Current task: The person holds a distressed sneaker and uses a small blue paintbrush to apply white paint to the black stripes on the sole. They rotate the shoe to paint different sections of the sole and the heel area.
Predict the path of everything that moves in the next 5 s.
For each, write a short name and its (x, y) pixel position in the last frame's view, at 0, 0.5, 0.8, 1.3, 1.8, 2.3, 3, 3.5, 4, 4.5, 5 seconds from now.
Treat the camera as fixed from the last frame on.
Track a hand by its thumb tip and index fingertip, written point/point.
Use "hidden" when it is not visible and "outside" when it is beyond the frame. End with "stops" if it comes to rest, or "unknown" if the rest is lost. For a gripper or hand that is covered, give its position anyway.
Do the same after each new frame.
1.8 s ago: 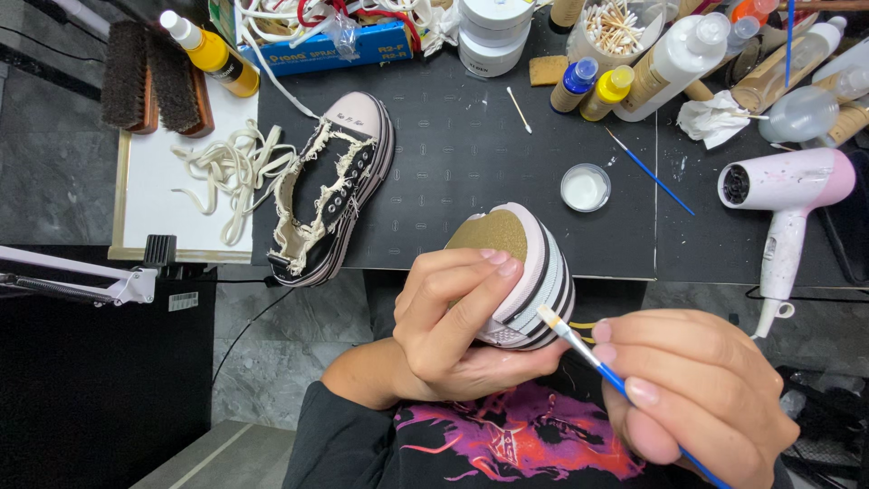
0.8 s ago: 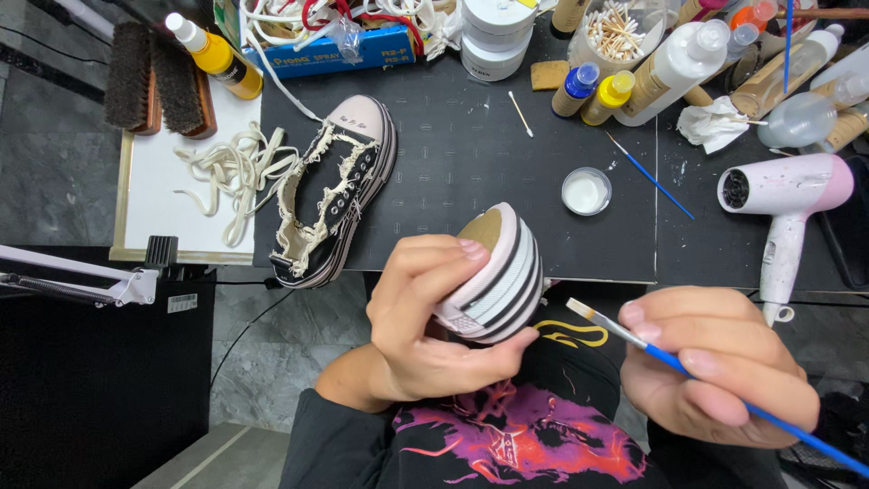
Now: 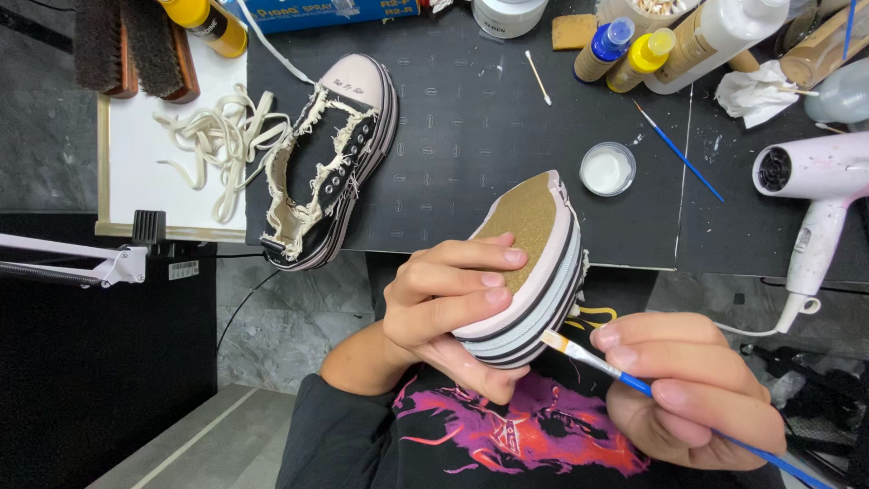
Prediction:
blue flat-tip paintbrush: (686, 409) (638, 432) (602, 455) (612, 458) (642, 453) (611, 462) (620, 448) (589, 465) (630, 448) (637, 444) (631, 451)
left hand: (527, 378)/(503, 295) (547, 390)/(522, 301) (564, 395)/(531, 304) (568, 392)/(532, 303) (578, 377)/(538, 301) (583, 370)/(539, 296) (589, 372)/(542, 290) (586, 355)/(540, 284) (589, 359)/(532, 284) (585, 359)/(530, 285) (592, 360)/(533, 286)
right hand: (633, 367)/(680, 375) (615, 423)/(644, 420) (596, 453)/(615, 443) (599, 476)/(615, 450) (623, 456)/(650, 444) (585, 459)/(609, 444) (587, 431)/(623, 442) (555, 432)/(583, 438) (601, 469)/(627, 429) (605, 461)/(629, 429) (598, 444)/(623, 434)

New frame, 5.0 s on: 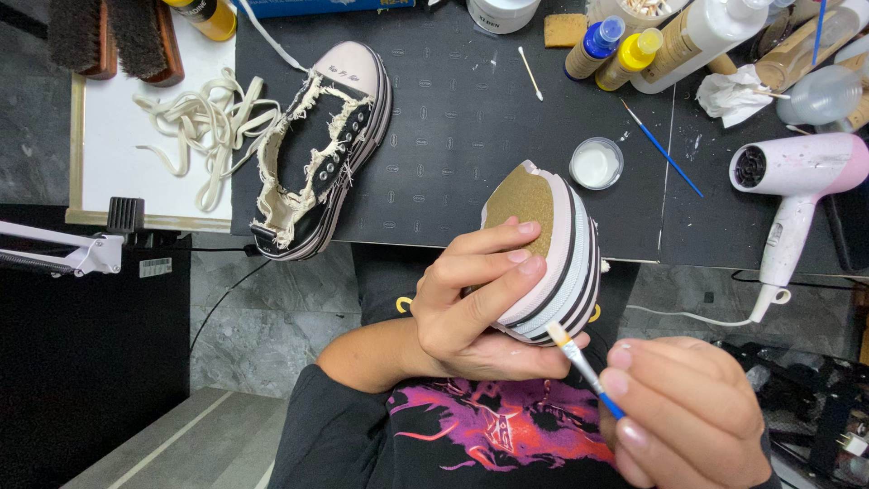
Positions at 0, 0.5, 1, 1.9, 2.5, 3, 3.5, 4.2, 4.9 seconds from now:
black distressed sneaker with striped sole: (543, 254) (543, 254) (543, 255) (512, 272) (513, 271) (514, 273) (518, 272) stops
blue flat-tip paintbrush: (630, 425) (619, 431) (596, 429) (666, 373) (657, 378) (656, 382) (644, 414) stops
left hand: (589, 343)/(538, 267) (589, 346)/(538, 271) (589, 339)/(540, 270) (520, 362)/(480, 305) (520, 369)/(482, 315) (522, 374)/(483, 314) (527, 372)/(487, 313) (531, 377)/(490, 317) (533, 377)/(491, 316)
right hand: (598, 420)/(621, 410) (599, 422)/(630, 419) (592, 424)/(606, 407) (626, 352)/(642, 341) (611, 362)/(622, 344) (608, 372)/(622, 356) (609, 396)/(612, 379) (596, 392)/(615, 373) (611, 415)/(619, 385)

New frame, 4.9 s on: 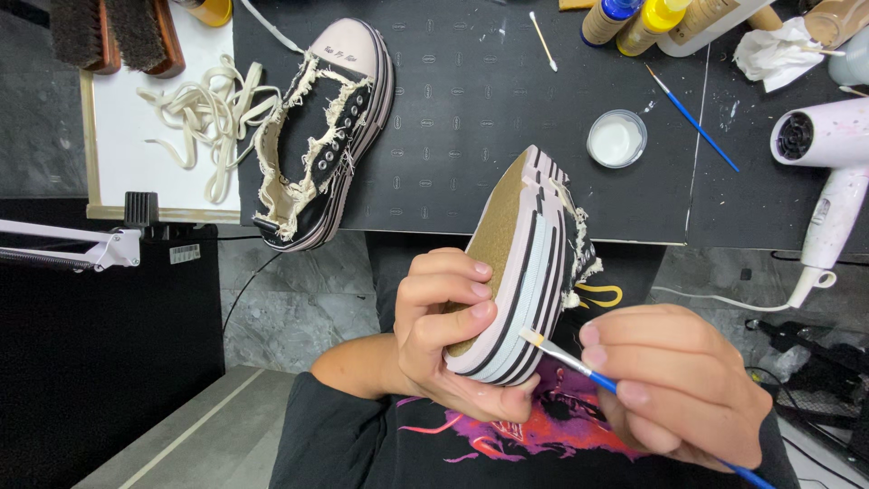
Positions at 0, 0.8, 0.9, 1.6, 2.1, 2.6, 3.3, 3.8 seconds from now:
blue flat-tip paintbrush: (659, 417) (658, 415) (672, 404) (670, 390) (682, 386) (692, 390) (699, 394) (687, 408)
right hand: (618, 420)/(629, 388) (623, 404)/(634, 377) (619, 372)/(645, 366) (610, 357)/(632, 347) (619, 348)/(634, 343) (616, 347)/(630, 337) (635, 363)/(646, 352) (622, 376)/(634, 363)

